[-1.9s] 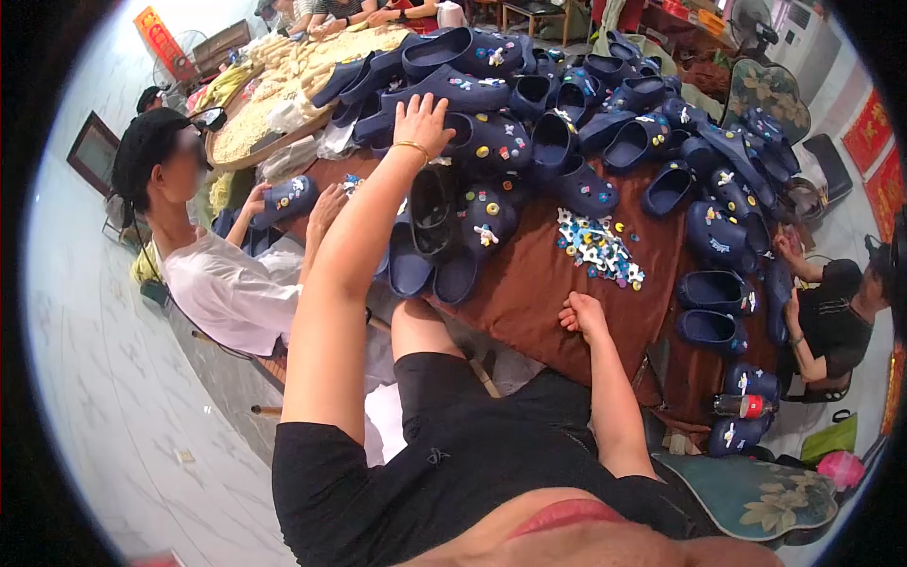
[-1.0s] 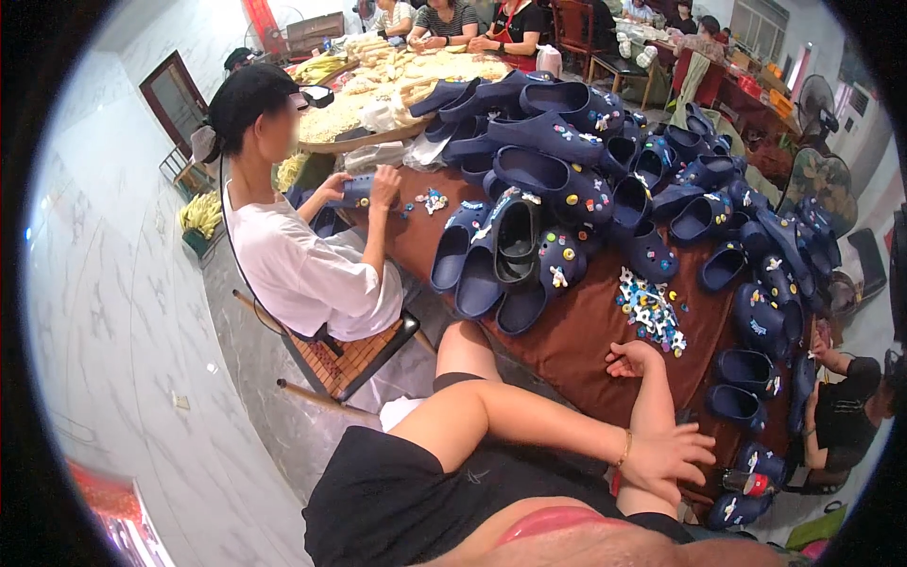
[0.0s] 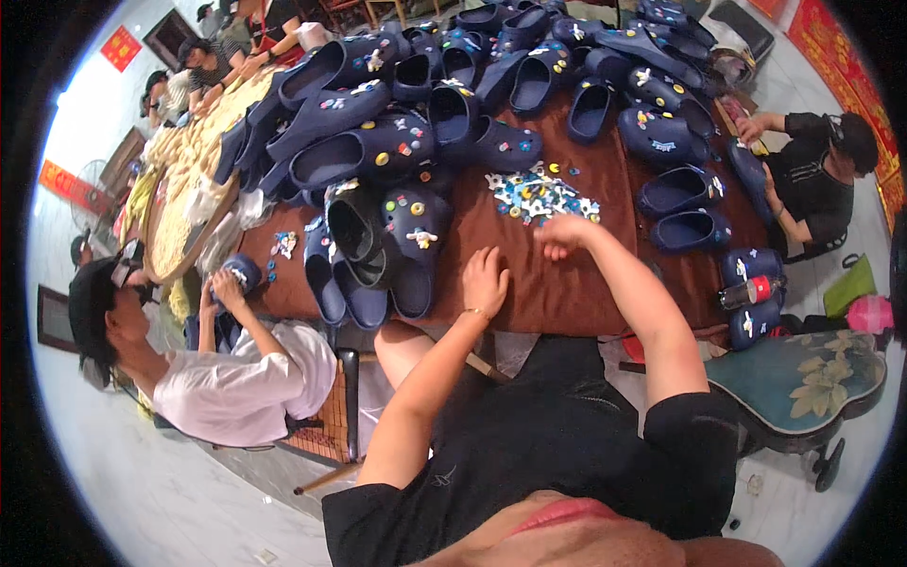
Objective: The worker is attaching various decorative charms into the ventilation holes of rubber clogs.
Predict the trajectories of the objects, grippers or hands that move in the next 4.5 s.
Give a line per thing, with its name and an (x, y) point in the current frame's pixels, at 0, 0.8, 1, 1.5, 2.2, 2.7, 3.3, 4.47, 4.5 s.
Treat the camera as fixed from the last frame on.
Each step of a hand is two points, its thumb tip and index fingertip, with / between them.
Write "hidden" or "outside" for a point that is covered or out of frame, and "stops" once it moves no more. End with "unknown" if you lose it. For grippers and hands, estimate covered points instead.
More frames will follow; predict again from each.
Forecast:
navy clog with colorful charms: (591, 109) (582, 111) (572, 126) (519, 251) (521, 291) (497, 294) (505, 282) (481, 305) (481, 303)
left hand: (507, 273)/(496, 250) (505, 286)/(494, 268) (504, 280)/(495, 263) (525, 279)/(489, 244) (467, 295)/(467, 279) (508, 301)/(511, 289) (519, 302)/(523, 297) stops
right hand: (534, 236)/(543, 250) (589, 148)/(588, 158) (589, 165)/(588, 183) (555, 302)/(561, 308) (598, 194)/(599, 194) (580, 174)/(573, 160) (574, 165)/(576, 158) (534, 254)/(531, 252) (534, 255)/(531, 253)

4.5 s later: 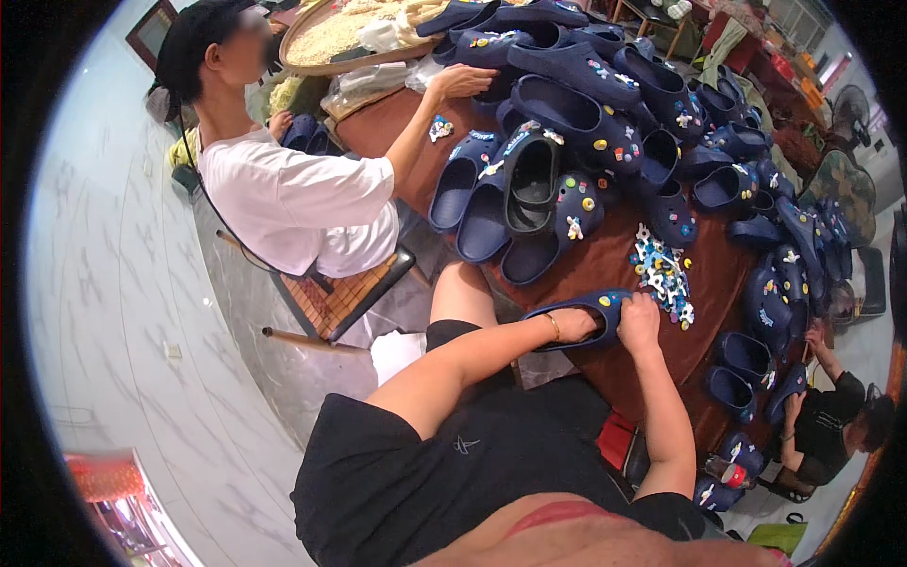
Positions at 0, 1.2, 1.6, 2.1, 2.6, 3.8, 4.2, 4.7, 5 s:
navy clog with colorful charms: (588, 319) (593, 325) (634, 311) (641, 322) (639, 315) (658, 296) (646, 290) (634, 317) (644, 325)
small round purple charm: hidden hidden hidden (667, 317) (630, 320) hidden hidden hidden hidden
left hand: (590, 337)/(594, 334) (583, 339)/(583, 334) (581, 325)/(577, 323) (576, 329)/(572, 325) (578, 333)/(572, 327) (585, 335)/(579, 331) (581, 339)/(577, 337) (584, 334)/(581, 329) (585, 323)/(582, 317)
right hand: (630, 314)/(629, 310) (672, 320)/(681, 315) (686, 317)/(689, 314) (674, 319)/(678, 318) (631, 322)/(630, 323) (635, 319)/(644, 318) (624, 327)/(638, 318) (630, 329)/(644, 326) (577, 363)/(597, 349)

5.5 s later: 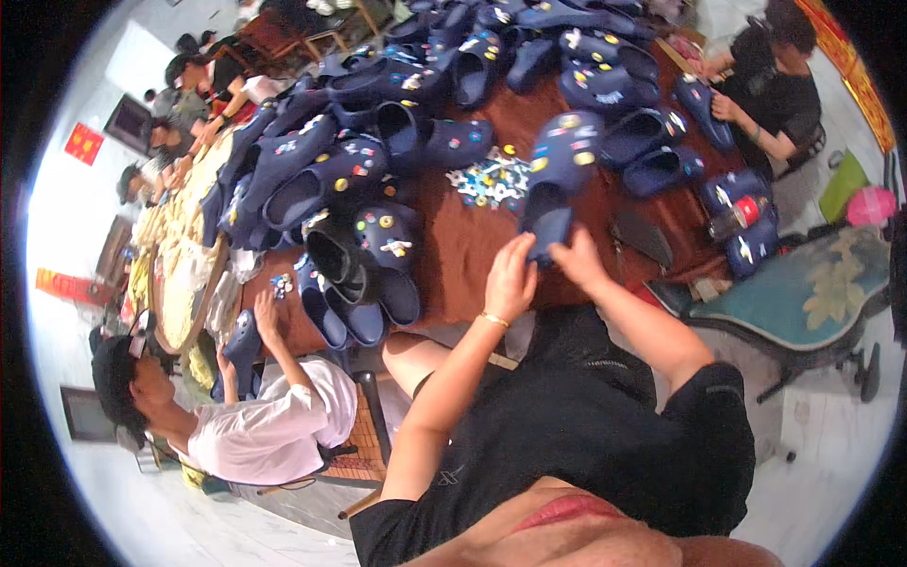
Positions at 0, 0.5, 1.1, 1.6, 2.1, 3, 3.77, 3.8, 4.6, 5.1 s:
navy clog with colorful charms: (558, 177) (648, 141) (610, 145) (610, 145) (610, 156) (686, 131) stops
left hand: (533, 266)/(532, 239) (482, 277)/(478, 260) (484, 280)/(482, 264) (485, 279)/(483, 264) (483, 285)/(480, 268) (485, 283)/(482, 266) (485, 277)/(482, 262) (485, 278)/(482, 262) (485, 282)/(483, 265) (486, 290)/(482, 271)
right hand: (553, 245)/(565, 226) (635, 156)/(634, 163) (571, 216)/(570, 216) (570, 215)/(570, 219) (577, 185)/(573, 212) (600, 193)/(598, 204) (592, 169)/(583, 183) (596, 155)/(584, 171) (603, 44)/(569, 53) (502, 103)/(506, 111)

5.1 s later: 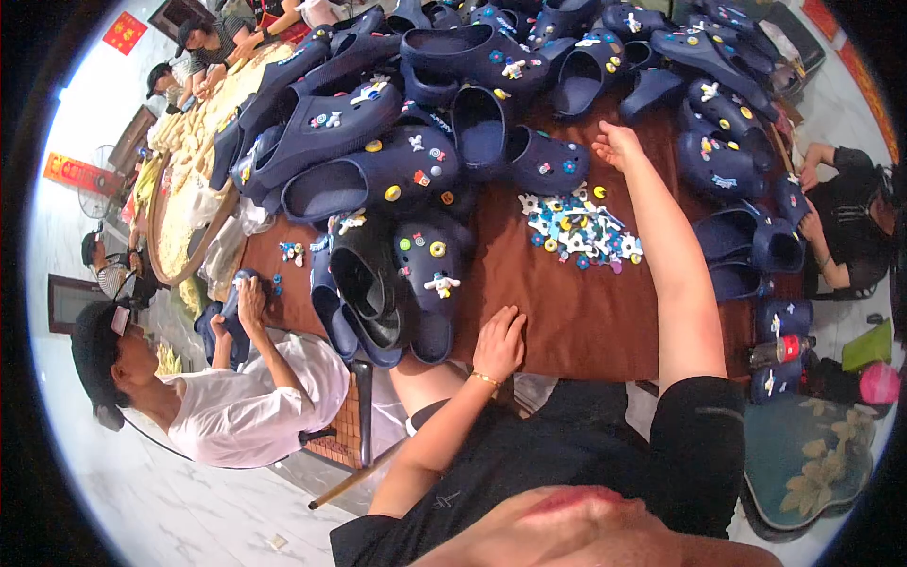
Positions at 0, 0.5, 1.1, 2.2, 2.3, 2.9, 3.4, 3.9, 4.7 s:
navy clog with colorful charms: (585, 75) (595, 80) (621, 187) (528, 341) (531, 339) (528, 337) (531, 326) (538, 317) (595, 303)
small blue flower charm: hidden hidden hidden (582, 250) (582, 249) (535, 254) hidden hidden (632, 242)
left hand: (518, 337)/(522, 317) (522, 346)/(525, 324) (526, 335)/(523, 314) (500, 333)/(497, 304) (502, 333)/(498, 304) (502, 335)/(499, 306) (504, 335)/(500, 306) (510, 329)/(507, 301) (560, 330)/(552, 296)
right hand: (602, 123)/(601, 131) (594, 111)/(598, 123) (652, 245)/(662, 252) (591, 255)/(591, 245) (587, 254)/(584, 244) (545, 250)/(545, 243) (525, 258)/(527, 232) (530, 248)/(539, 236) (586, 356)/(597, 332)

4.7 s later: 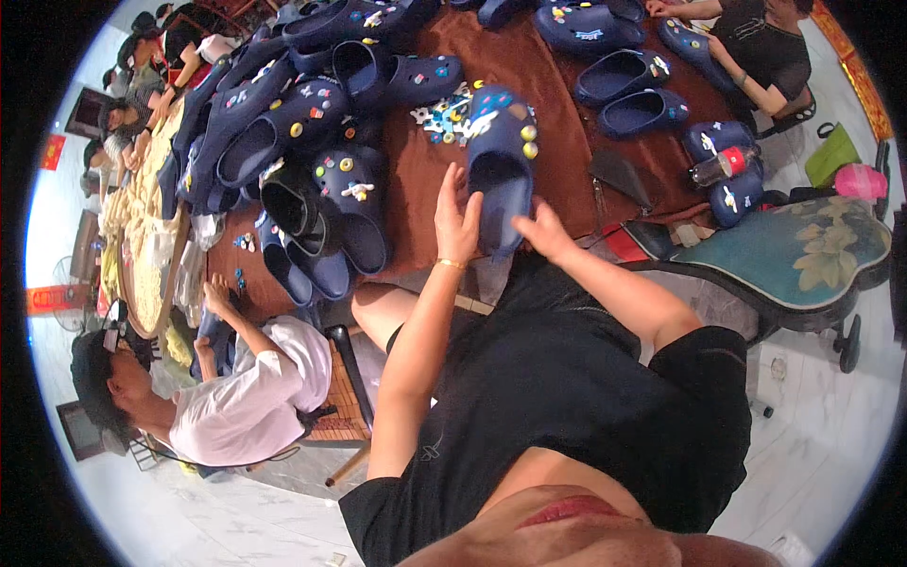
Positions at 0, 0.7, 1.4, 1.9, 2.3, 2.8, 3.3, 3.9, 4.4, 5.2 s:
navy clog with colorful charms: (499, 166) (630, 43) stops
navy clog with Alice label: outside outside outside outside (480, 41) (438, 195) (431, 205) (435, 202) stops
small round purple charm: hidden hidden hidden hidden hidden hidden (514, 130) (457, 163) hidden hidden
left hand: (473, 196)/(453, 170) (444, 222)/(435, 202) (443, 224)/(435, 207) (446, 231)/(437, 213) (443, 219)/(435, 204) (440, 218)/(407, 194) (443, 228)/(445, 214) (455, 218)/(455, 218) (461, 218)/(460, 218) (463, 218)/(458, 218)
right hand: (514, 218)/(517, 196) (591, 91)/(596, 89) (482, 38)/(512, 30) (486, 24)/(520, 24) (498, 92)/(495, 83) (491, 229)/(477, 220) (516, 130)/(523, 123) (457, 164)/(456, 164) (447, 168)/(447, 156) (450, 169)/(448, 161)

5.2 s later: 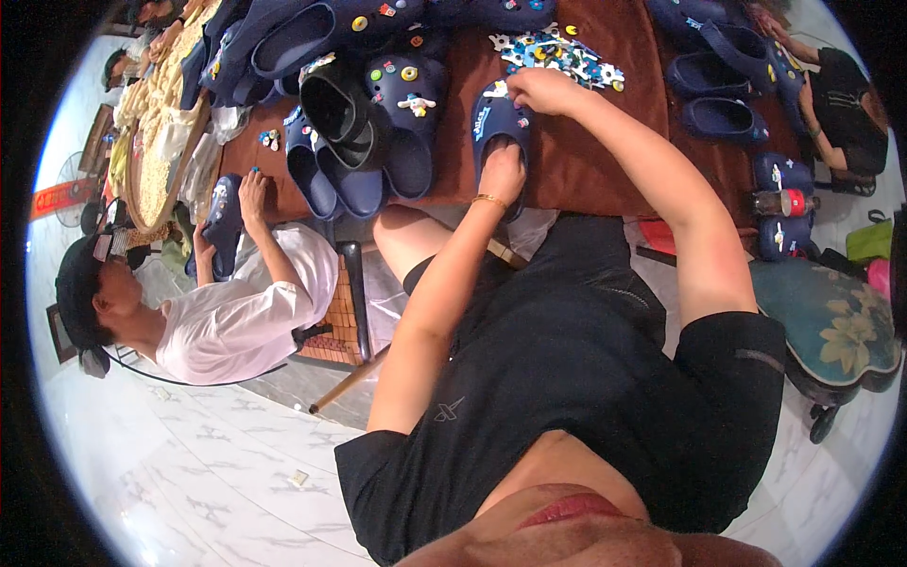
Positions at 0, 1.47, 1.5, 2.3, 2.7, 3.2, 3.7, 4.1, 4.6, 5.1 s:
navy clog with Alice label: (502, 136) (502, 133) (504, 129) (524, 122) (525, 127) (531, 138) (534, 111) (691, 18) (688, 10) (688, 10)
small round purple charm: hidden (520, 102) (522, 99) (571, 121) (568, 112) (564, 100) (560, 88) hidden hidden hidden
left hand: (519, 161)/(514, 159) (518, 154)/(511, 148) (519, 152)/(511, 145) (554, 144)/(548, 128) (578, 170)/(575, 152) (577, 191)/(575, 165) (565, 132)/(563, 128) (620, 190)/(629, 154) outside/(643, 548) (672, 219)/(692, 201)
right hand: (519, 106)/(519, 97) (550, 164)/(552, 164) (550, 176)/(550, 174) (580, 129)/(572, 102) (593, 135)/(581, 98) (584, 152)/(581, 107) (536, 212)/(542, 167) (674, 37)/(672, 34) (719, 26)/(714, 32) (618, 23)/(614, 19)

